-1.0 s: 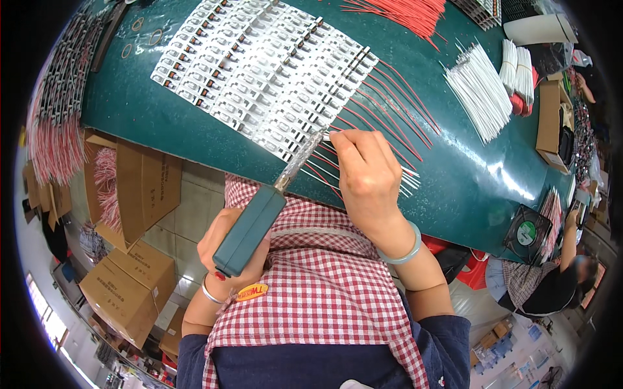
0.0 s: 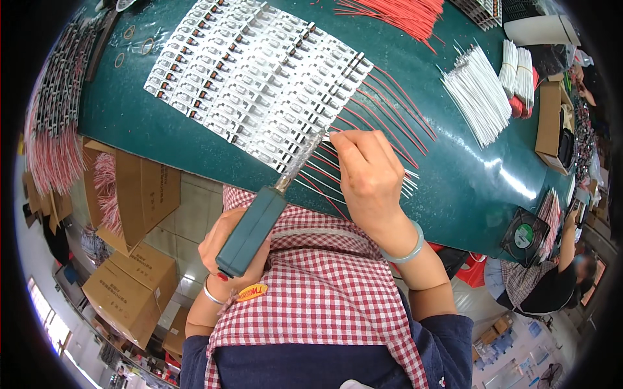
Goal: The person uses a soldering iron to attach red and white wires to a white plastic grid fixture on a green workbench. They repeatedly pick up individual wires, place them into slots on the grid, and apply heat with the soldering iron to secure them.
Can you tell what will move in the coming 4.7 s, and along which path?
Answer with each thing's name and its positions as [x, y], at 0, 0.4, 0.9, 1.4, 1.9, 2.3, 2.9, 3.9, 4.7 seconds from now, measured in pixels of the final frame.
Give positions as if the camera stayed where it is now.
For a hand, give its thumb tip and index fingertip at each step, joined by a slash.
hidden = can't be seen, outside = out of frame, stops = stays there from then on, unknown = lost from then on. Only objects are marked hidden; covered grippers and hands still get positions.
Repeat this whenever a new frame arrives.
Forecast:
dark green soldering gun: [259, 222] [257, 223] [251, 220] [262, 211] [252, 215] [261, 212] [197, 168] [270, 204] hidden
small bunch of white wires: [408, 179] [406, 179] [413, 170] [411, 167] [411, 166] [411, 165] [412, 163] [420, 157] [420, 158]
left hand: [265, 231]/[257, 218] [265, 230]/[255, 218] [262, 228]/[253, 214] [272, 222]/[259, 200] [265, 224]/[255, 212] [267, 221]/[259, 206] [219, 223]/[226, 178] [278, 224]/[273, 212] [75, 271]/[62, 271]
right hand: [343, 155]/[338, 136] [343, 155]/[337, 135] [347, 153]/[341, 132] [349, 147]/[342, 127] [348, 148]/[342, 129] [347, 142]/[342, 128] [346, 140]/[341, 129] [354, 136]/[350, 115] [358, 138]/[351, 114]

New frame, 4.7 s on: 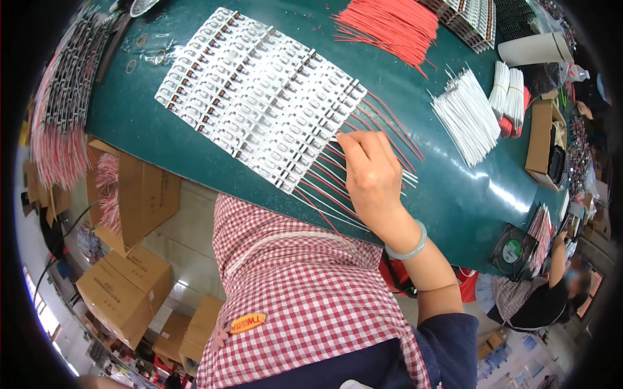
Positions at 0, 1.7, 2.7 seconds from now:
small bunch of white wires: [407, 177] hidden [419, 162]
left hand: [74, 267]/[60, 265] [278, 221]/[275, 208] [278, 221]/[274, 206]

